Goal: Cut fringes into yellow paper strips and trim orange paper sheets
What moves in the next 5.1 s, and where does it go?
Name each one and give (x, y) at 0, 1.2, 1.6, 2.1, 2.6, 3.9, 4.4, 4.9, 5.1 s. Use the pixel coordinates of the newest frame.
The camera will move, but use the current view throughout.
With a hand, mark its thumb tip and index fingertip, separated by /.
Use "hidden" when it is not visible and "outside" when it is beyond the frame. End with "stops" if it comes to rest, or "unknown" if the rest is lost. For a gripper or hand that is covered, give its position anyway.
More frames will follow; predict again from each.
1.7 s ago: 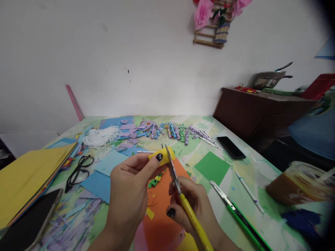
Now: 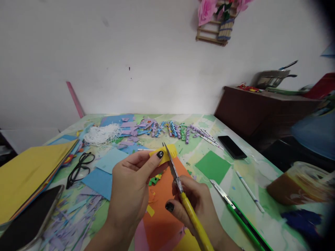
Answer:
right hand: (164, 201)/(180, 202) (163, 213)/(173, 199) (162, 211)/(174, 200) (163, 213)/(173, 199) (162, 212)/(177, 202) (161, 213)/(180, 204) (160, 214)/(178, 204) (158, 215)/(178, 205) (161, 211)/(179, 204)

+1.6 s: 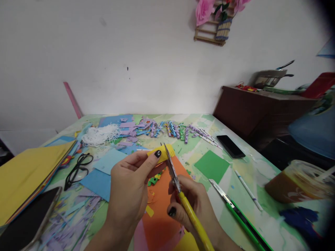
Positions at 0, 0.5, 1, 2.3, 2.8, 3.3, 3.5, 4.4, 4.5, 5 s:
right hand: (161, 211)/(173, 200) (161, 213)/(172, 200) (160, 213)/(176, 202) stops

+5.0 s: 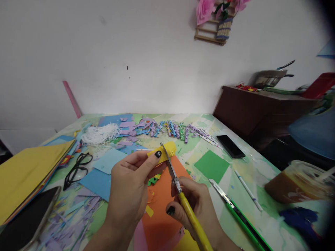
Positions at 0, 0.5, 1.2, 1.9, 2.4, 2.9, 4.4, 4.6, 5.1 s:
yellow paper strip: (162, 153) (161, 153) (161, 153) (161, 153) (161, 153) (161, 153) (158, 151) (155, 149) (152, 148)
scissors with yellow and red handles: (180, 192) (178, 191) (179, 192) (179, 191) (179, 192) (179, 192) (175, 191) (173, 189) (172, 191)
left hand: (162, 152)/(157, 155) (160, 151)/(155, 155) (160, 151)/(157, 155) (161, 151)/(157, 155) (160, 151)/(156, 155) (160, 151)/(156, 156) (156, 150)/(152, 154) (153, 148)/(149, 152) (150, 146)/(148, 150)
right hand: (159, 211)/(177, 203) (160, 215)/(170, 202) (160, 212)/(172, 201) (158, 209)/(177, 203) (159, 209)/(178, 204) (159, 207)/(179, 204) (154, 214)/(166, 184) (155, 210)/(175, 192) (162, 205)/(167, 206)

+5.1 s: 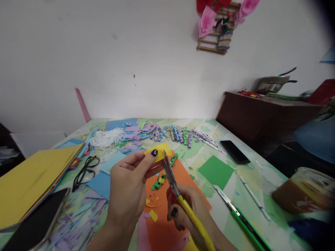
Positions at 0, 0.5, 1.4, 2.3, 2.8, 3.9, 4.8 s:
right hand: (169, 206)/(173, 209) (171, 206)/(176, 215) (170, 203)/(177, 214) (162, 205)/(180, 213) (160, 209)/(179, 214) (169, 204)/(175, 211) (161, 208)/(179, 214)

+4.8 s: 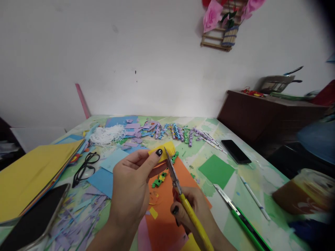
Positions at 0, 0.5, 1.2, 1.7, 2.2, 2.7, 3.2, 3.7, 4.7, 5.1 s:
right hand: (163, 207)/(181, 213) (162, 208)/(181, 212) (173, 204)/(177, 216) (170, 204)/(177, 211) (162, 209)/(178, 213) (163, 208)/(179, 214) (166, 205)/(178, 214) (165, 204)/(175, 214) (161, 208)/(178, 214) (164, 205)/(179, 214)

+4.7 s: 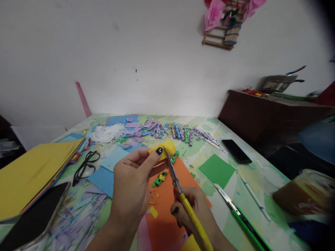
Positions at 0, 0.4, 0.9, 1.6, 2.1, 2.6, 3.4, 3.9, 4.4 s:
right hand: (161, 207)/(179, 213) (165, 204)/(180, 214) (169, 204)/(177, 214) (163, 204)/(179, 213) (163, 205)/(178, 213) (164, 207)/(178, 212) (161, 210)/(178, 213) (164, 207)/(177, 212) (162, 211)/(176, 213)

